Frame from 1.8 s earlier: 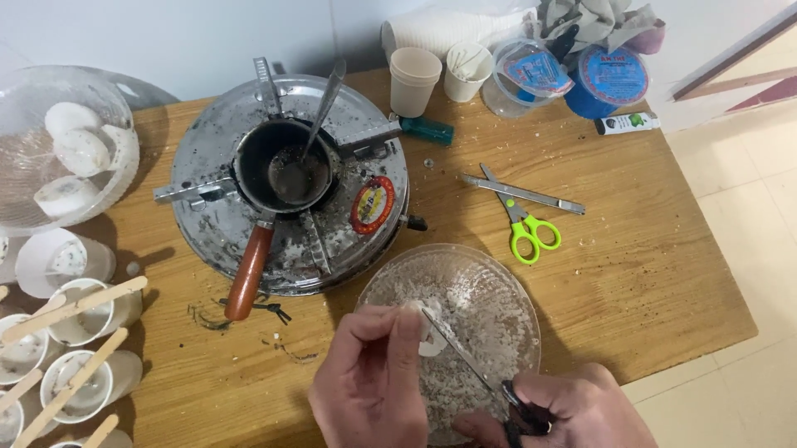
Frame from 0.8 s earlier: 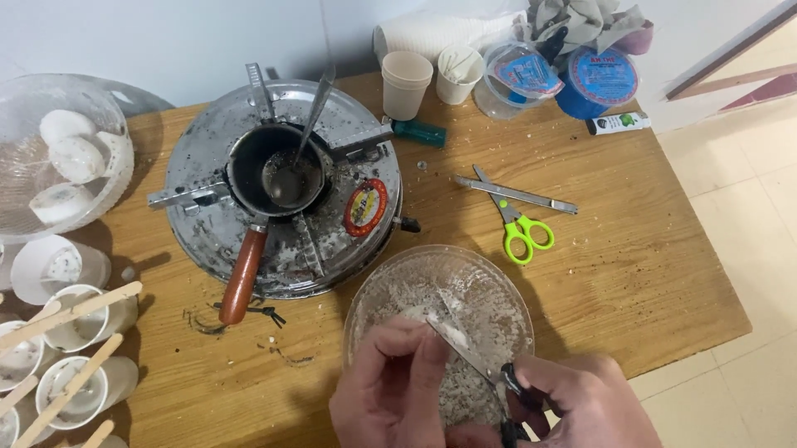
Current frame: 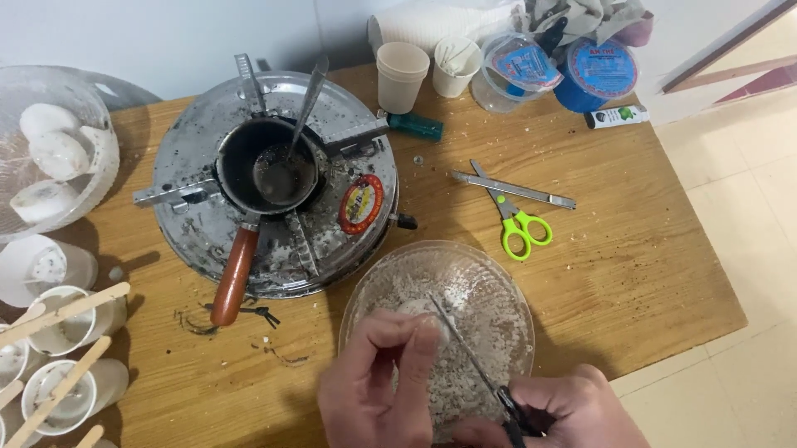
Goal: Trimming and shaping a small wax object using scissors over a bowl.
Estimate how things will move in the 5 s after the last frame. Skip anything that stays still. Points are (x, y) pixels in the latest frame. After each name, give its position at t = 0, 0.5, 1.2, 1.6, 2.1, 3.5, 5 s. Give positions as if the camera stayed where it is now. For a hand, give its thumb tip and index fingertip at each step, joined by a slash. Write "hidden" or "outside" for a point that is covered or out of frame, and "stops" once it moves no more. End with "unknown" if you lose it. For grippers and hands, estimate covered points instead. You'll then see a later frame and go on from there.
small white wax piece: (441, 330) (453, 345) (443, 332) (444, 334) (458, 360) (453, 329) (449, 340)
left hand: (431, 328)/(433, 343) (449, 342)/(445, 367) (443, 334)/(396, 307) (444, 334)/(374, 283) (462, 356)/(405, 277) (448, 334)/(384, 302) (440, 339)/(432, 343)
right hand: (459, 433)/(540, 443) outside outside/(528, 446) (469, 444)/outside (484, 444)/outside (466, 439)/outside (453, 422)/(519, 418)

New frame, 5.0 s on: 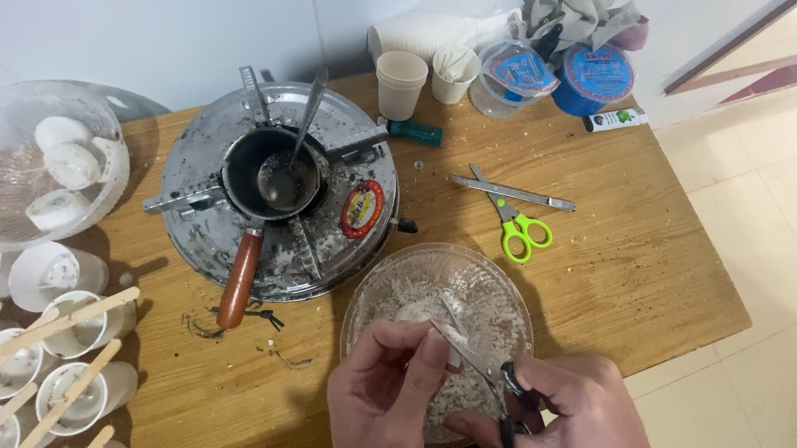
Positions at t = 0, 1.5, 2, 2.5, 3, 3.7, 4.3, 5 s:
black-handled scissors: (496, 386) (519, 345) (523, 345) (562, 360) (525, 378) (513, 365) (510, 365) (509, 373)
small white wax piece: (448, 341) hidden hidden (427, 327) (446, 293) (461, 319) (450, 326) (449, 332)
left hand: (439, 340)/(431, 344) (506, 338)/(495, 310) (446, 338)/(452, 304) (409, 319)/(422, 308) (451, 304)/(446, 271) (459, 332)/(455, 305) (457, 336)/(454, 328) (454, 347)/(443, 324)
right hand: (453, 422)/(518, 418) (556, 348)/(597, 369) (544, 350)/(602, 367) (525, 390)/(606, 400) (481, 423)/(536, 437) (479, 410)/(558, 406) (474, 413)/(555, 407) (477, 425)/(536, 414)

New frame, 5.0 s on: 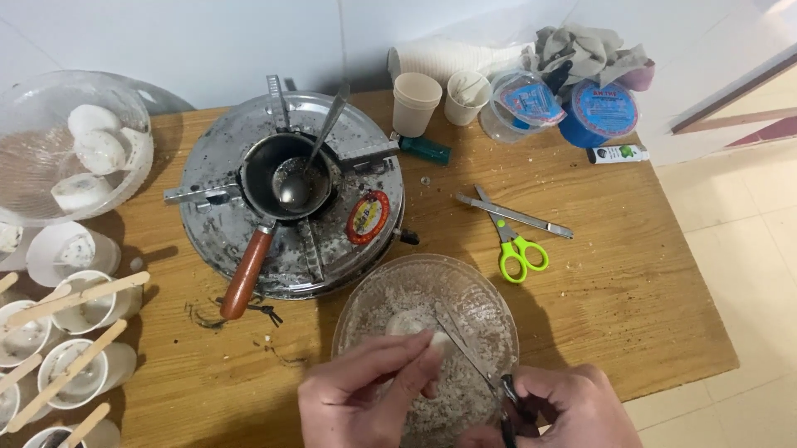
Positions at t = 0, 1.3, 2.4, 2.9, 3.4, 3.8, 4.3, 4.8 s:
black-handled scissors: (494, 391) (487, 393) (478, 397) (473, 385) (488, 398) (477, 399) (469, 391) (475, 391)
small white wax piece: (440, 342) (427, 336) (435, 340) (420, 329) (439, 346) (445, 350) (433, 338) (441, 342)
left hand: (443, 357)/(434, 334) (429, 342)/(426, 337) (434, 351)/(429, 347) (419, 334)/(415, 332) (434, 351)/(435, 349) (437, 359)/(433, 363) (428, 346)/(425, 351) (439, 357)/(435, 350)
right hand: (459, 439)/(517, 433) (452, 427)/(528, 440) (448, 440)/(522, 440) (442, 412)/(512, 438) (456, 444)/(522, 441) outside/(526, 432) (441, 435)/(504, 428) (475, 437)/(522, 440)

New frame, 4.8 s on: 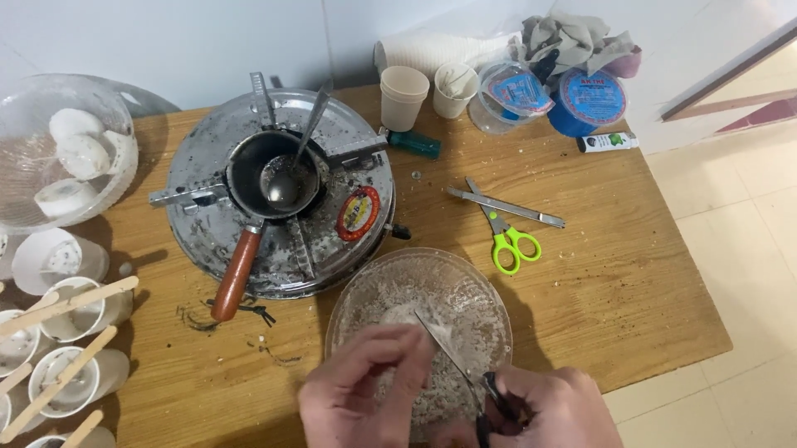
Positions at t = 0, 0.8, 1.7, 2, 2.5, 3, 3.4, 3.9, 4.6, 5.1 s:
black-handled scissors: (471, 383) (467, 375) (471, 384) (469, 386) (477, 379) (493, 381) (481, 391) (475, 382) (469, 379) (473, 389)
small white wax piece: (433, 336) (420, 324) (431, 330) (421, 328) (445, 345) (413, 331) (435, 341) (437, 338) (431, 322) (433, 331)
left hand: (431, 351)/(428, 344) (419, 334)/(421, 333) (427, 339)/(429, 347) (418, 337)/(417, 338) (441, 353)/(435, 367) (414, 341)/(402, 328) (421, 343)/(427, 340) (427, 346)/(420, 354) (423, 333)/(420, 331) (419, 338)/(423, 336)
right hand: (472, 429)/(518, 430) (435, 420)/(503, 419) (442, 427)/(504, 431) (442, 431)/(508, 431) (495, 429)/(517, 421) (449, 430)/(528, 434) (449, 446)/(509, 428) (449, 438)/(520, 418) (435, 420)/(499, 424) (454, 438)/(525, 428)

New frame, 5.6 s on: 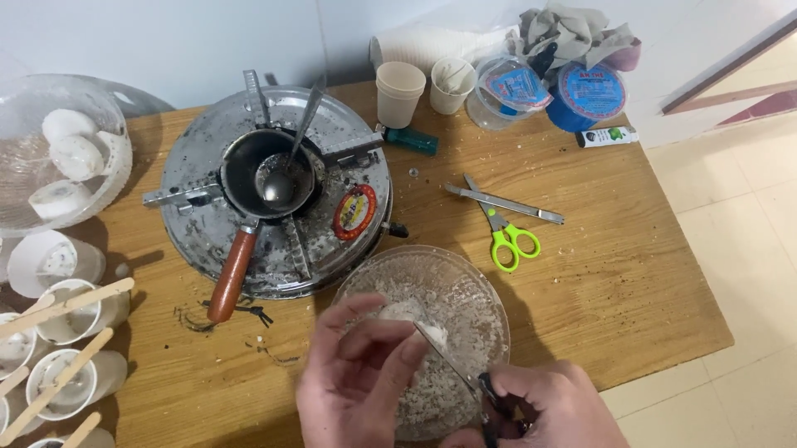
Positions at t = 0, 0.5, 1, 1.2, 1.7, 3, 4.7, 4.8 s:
black-handled scissors: (474, 387) (482, 387) (465, 398) (466, 394) (468, 391) (472, 402) (487, 409) (491, 402)
small white wax piece: (432, 337) (431, 330) (409, 353) (413, 355) (411, 341) (404, 352) (416, 368) (421, 358)
left hand: (422, 345)/(385, 307) (394, 324)/(415, 319) (345, 259)/(452, 263) (379, 260)/(476, 301) (374, 256)/(467, 281) (339, 256)/(444, 260) (290, 322)/(411, 233) (281, 325)/(404, 228)
right hand: (441, 445)/(519, 427) (449, 438)/(516, 437) (460, 424)/(529, 427) (469, 426)/(533, 428) (444, 416)/(517, 432) (473, 430)/(537, 418) (496, 420)/(553, 416) (494, 423)/(555, 417)

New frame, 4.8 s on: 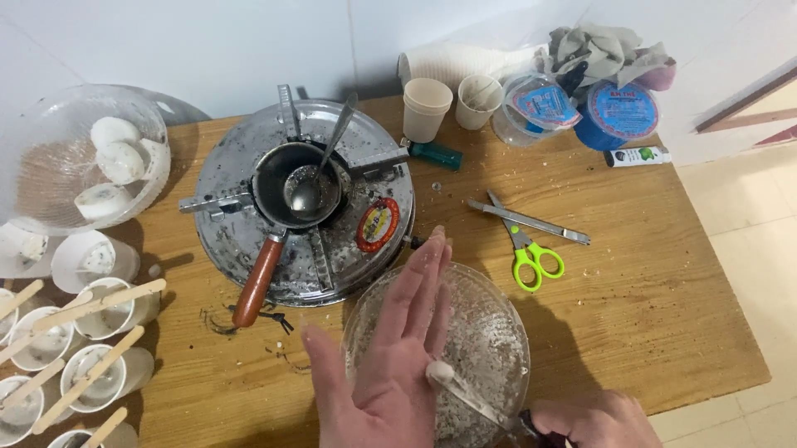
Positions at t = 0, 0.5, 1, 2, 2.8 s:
black-handled scissors: (508, 423) (524, 399) (532, 390) (516, 400) (517, 403)
small white wax piece: (440, 373) (466, 334) (480, 324) hidden hidden
left hand: (307, 334)/(431, 243) (312, 325)/(428, 242) (453, 365)/(461, 299) (473, 365)/(456, 347) (448, 365)/(428, 323)
right hand: (511, 445)/(575, 444) (481, 436)/(545, 446) (493, 431)/(570, 446) (501, 444)/(553, 438) (490, 441)/(551, 441)

